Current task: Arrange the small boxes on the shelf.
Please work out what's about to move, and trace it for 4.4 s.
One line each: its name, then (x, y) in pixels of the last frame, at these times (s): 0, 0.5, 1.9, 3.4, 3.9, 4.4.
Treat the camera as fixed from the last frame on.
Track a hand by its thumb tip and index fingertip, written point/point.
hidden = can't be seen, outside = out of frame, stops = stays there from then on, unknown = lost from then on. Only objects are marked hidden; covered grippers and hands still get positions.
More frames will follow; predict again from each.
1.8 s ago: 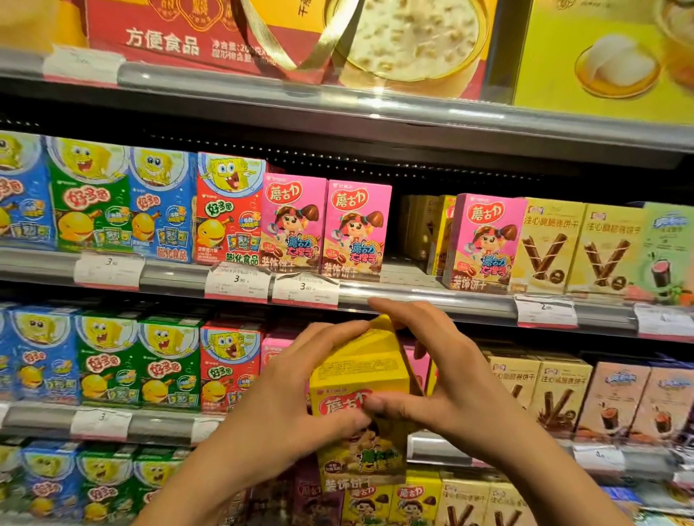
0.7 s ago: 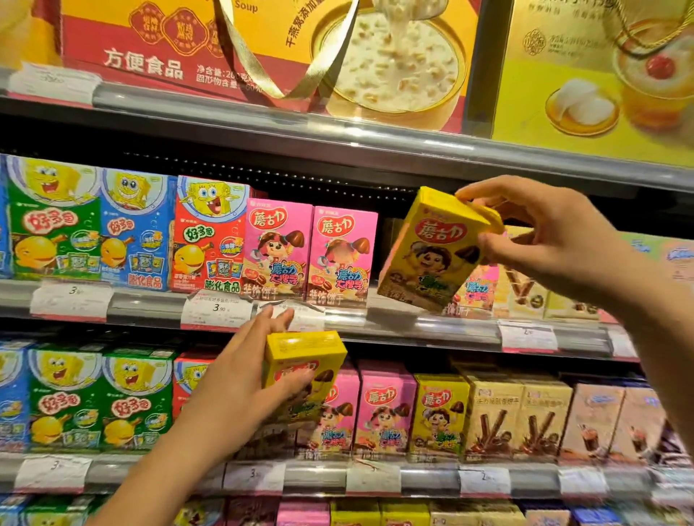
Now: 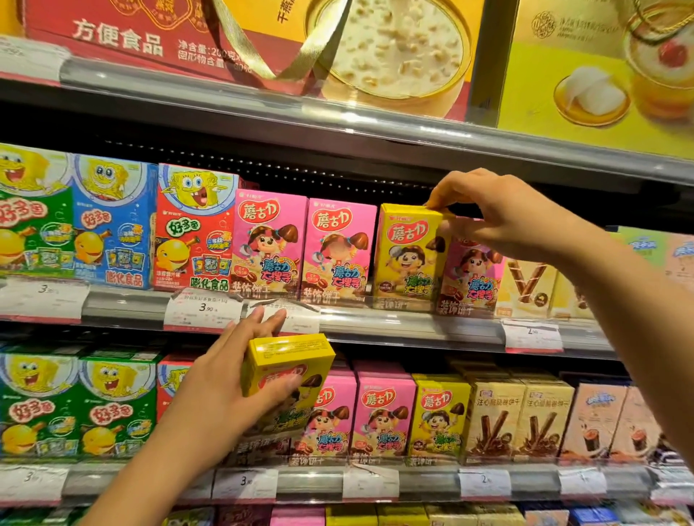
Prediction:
yellow mushroom biscuit box: (409, 258) (401, 272) stops
yellow mushroom biscuit box: (284, 388) (283, 389) outside outside outside outside
left hand: (297, 386)/(284, 313) (298, 381)/(286, 317) outside/(199, 500) outside/(187, 518) outside outside
right hand: (443, 226)/(431, 204) (437, 243)/(428, 205) outside outside outside/(230, 498) outside/(223, 498)

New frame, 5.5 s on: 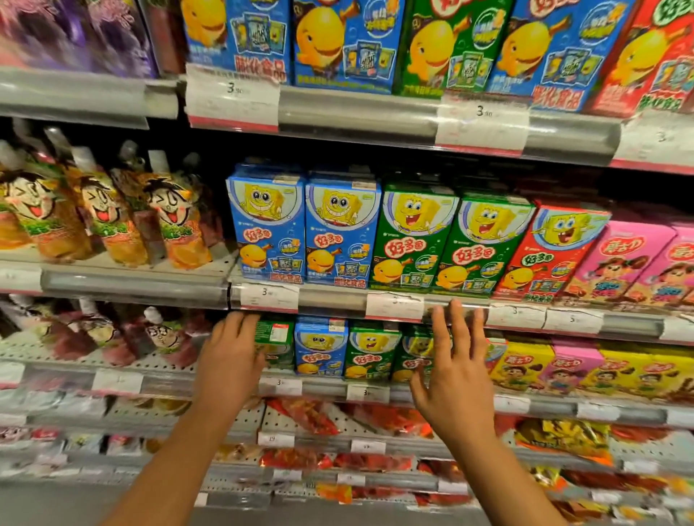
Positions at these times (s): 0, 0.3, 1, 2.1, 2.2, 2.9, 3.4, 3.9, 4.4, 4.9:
green SpongeBob snack box: (273, 343) (269, 352) (383, 269) (388, 235) (388, 236) (380, 245) (254, 372) (210, 372) (202, 377) (210, 366)
blue SpongeBob snack box: (553, 49) (553, 49) (553, 49) outside outside outside (384, 342) (278, 359) (268, 342) (267, 342)
left hand: (260, 365)/(253, 326) (263, 371)/(253, 335) (392, 262)/(363, 206) (404, 217)/(375, 179) (407, 216)/(377, 177) (394, 228)/(367, 192) (254, 390)/(247, 348) (206, 385)/(205, 348) (196, 384)/(199, 354) (203, 381)/(201, 349)
right hand: (412, 371)/(445, 311) (421, 374)/(443, 313) (512, 288)/(510, 237) outside outside outside (419, 345)/(414, 294) (294, 381)/(286, 340) (281, 359)/(273, 325) (278, 345)/(278, 313)

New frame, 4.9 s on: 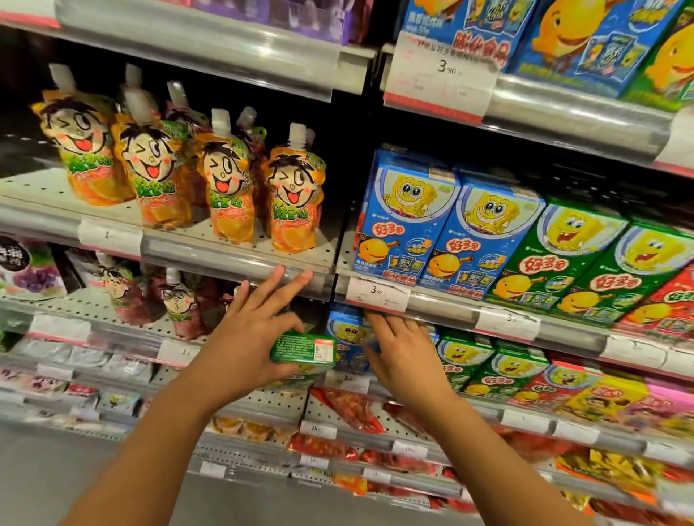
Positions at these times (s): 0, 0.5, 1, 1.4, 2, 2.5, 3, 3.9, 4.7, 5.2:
green SpongeBob snack box: (300, 357) (362, 388) (454, 405) (502, 400) (643, 336) outside outside outside stops
left hand: (298, 373)/(299, 340) (372, 403)/(371, 354) (341, 348)/(321, 331) (357, 356)/(349, 337) (563, 280)/(552, 237) (619, 202)/(622, 138) (596, 206)/(627, 132) stops
right hand: (368, 344)/(369, 311) (382, 408)/(395, 361) (488, 421)/(501, 387) (555, 426)/(561, 384) outside unknown

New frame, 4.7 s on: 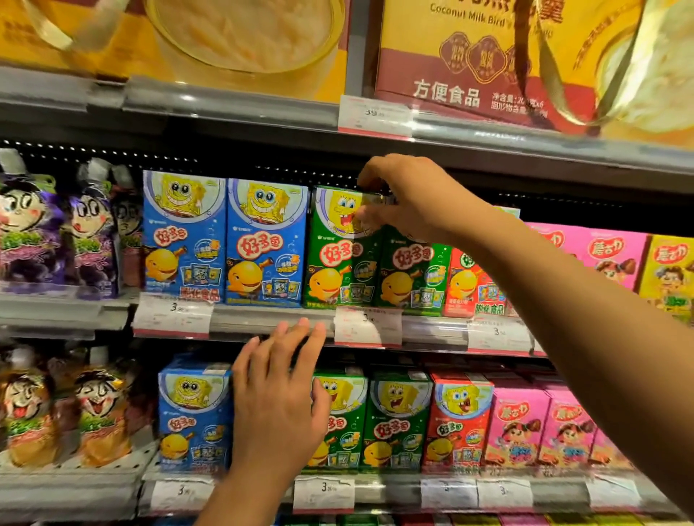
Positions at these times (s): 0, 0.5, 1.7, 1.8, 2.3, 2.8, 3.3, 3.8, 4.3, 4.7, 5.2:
left hand: (313, 382)/(313, 327) (310, 380)/(313, 326) outside/(340, 525) outside outside outside outside outside outside outside (594, 411)/(573, 350)
right hand: (356, 212)/(362, 180) (364, 202)/(363, 192) outside/(451, 507) outside/(453, 506) outside/(448, 504) outside/(445, 508) outside/(529, 523) outside outside outside outside

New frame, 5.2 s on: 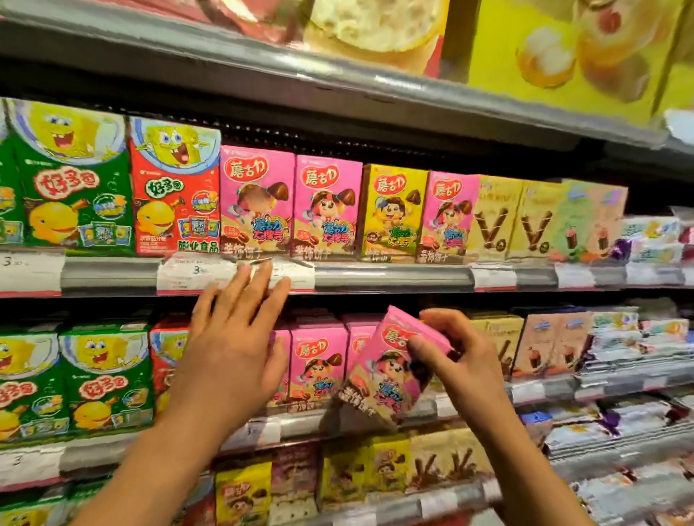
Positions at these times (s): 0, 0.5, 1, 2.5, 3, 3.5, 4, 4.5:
pink mushroom biscuit box: (393, 367) (443, 332) (428, 334) outside outside outside outside outside
pink mushroom biscuit box: (448, 218) (448, 218) (448, 218) (372, 487) (303, 488) (289, 483) (287, 522) (296, 496)
left hand: (280, 342)/(280, 284) (367, 295)/(361, 251) (423, 308)/(406, 275) outside/(182, 489) outside outside outside outside
right hand: (411, 343)/(420, 323) (451, 310)/(463, 283) (468, 247)/(458, 240) (379, 477)/(377, 436) (312, 501)/(310, 468) (299, 497)/(299, 466) outside/(293, 491) (305, 506)/(306, 473)

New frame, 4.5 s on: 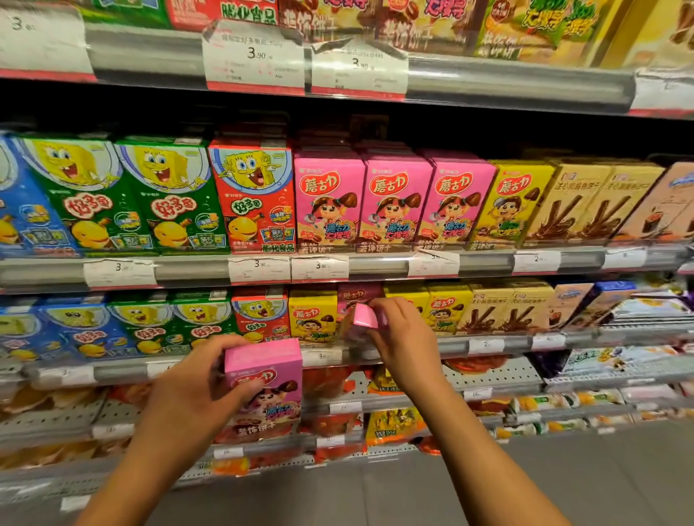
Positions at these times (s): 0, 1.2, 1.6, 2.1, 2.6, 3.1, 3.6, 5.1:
yellow mushroom biscuit box: (313, 317) (313, 317) (313, 317) (318, 319) (323, 320) (256, 369) (244, 380) (331, 306)
pink mushroom biscuit box: (261, 390) (342, 397) (418, 389) (442, 381) (403, 363) (323, 336) (300, 322) hidden
left hand: (261, 393)/(253, 353) (339, 394)/(330, 355) (347, 327)/(327, 287) (322, 332)/(321, 303) (314, 352)/(318, 313) (250, 386)/(247, 350) (237, 394)/(232, 359) (337, 284)/(345, 250)
right hand: (369, 333)/(371, 308) (365, 388)/(361, 348) (423, 388)/(424, 359) (447, 378)/(442, 354) (414, 363)/(414, 340) (341, 347)/(335, 320) (323, 329)/(318, 305) (340, 298)/(349, 248)

